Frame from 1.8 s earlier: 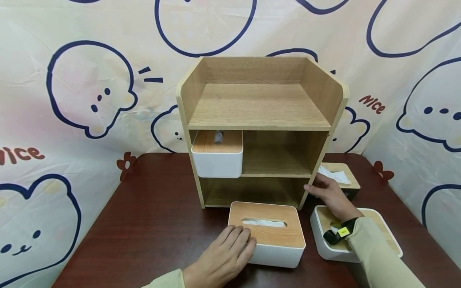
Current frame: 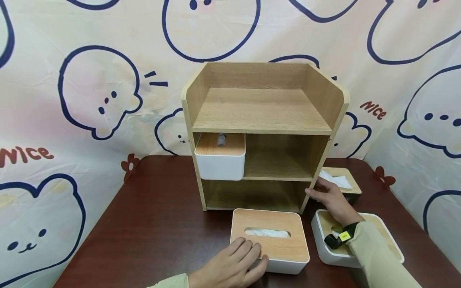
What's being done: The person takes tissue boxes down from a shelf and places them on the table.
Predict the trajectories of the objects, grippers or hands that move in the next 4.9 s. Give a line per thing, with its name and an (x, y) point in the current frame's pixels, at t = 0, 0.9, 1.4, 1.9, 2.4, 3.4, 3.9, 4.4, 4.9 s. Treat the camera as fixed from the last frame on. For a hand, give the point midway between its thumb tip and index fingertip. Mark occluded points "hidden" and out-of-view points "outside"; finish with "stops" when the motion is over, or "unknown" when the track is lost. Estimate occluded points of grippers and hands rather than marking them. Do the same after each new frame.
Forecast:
left hand: (255, 259) (253, 256) (252, 256) (255, 255) (253, 255) (247, 240) (242, 229) (238, 220) (238, 214)

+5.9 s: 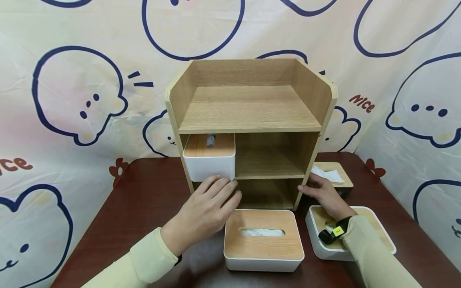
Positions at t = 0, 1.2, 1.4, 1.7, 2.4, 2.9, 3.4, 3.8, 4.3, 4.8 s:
left hand: (230, 195) (225, 176) (226, 173) (226, 171) (228, 167) (229, 165) (231, 165) (231, 164) (229, 161) (228, 158)

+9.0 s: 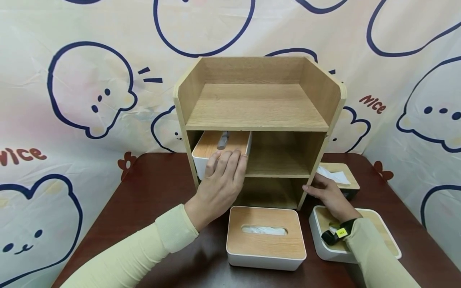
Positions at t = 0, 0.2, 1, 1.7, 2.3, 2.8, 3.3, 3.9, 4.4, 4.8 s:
white tissue box with wooden lid: (222, 152) (222, 151) (226, 152) (227, 152) (228, 153) (230, 153) (231, 154) stops
left hand: (237, 162) (237, 162) (239, 165) (236, 167) (235, 170) (233, 172) (230, 174) (232, 179) (227, 178) (222, 179)

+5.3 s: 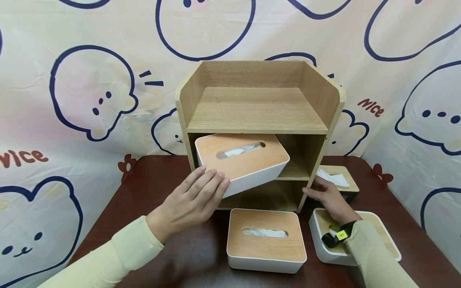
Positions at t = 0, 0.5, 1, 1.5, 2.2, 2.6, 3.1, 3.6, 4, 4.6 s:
white tissue box with wooden lid: (241, 162) (245, 169) (238, 175) (233, 186) (216, 187) (209, 191) (202, 195) (195, 198) (189, 201) (182, 206)
left hand: (216, 185) (211, 186) (201, 185) (195, 199) (181, 204) (176, 209) (170, 216) (165, 223) (159, 228) (151, 235)

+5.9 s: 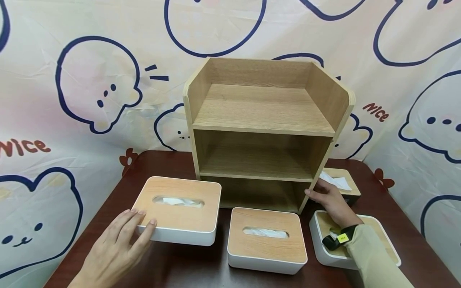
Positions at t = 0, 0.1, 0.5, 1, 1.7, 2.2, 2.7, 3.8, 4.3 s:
white tissue box with wooden lid: (178, 210) (178, 210) (178, 213) (178, 218) (180, 224) stops
left hand: (146, 234) (145, 234) (145, 237) (144, 240) (148, 246) stops

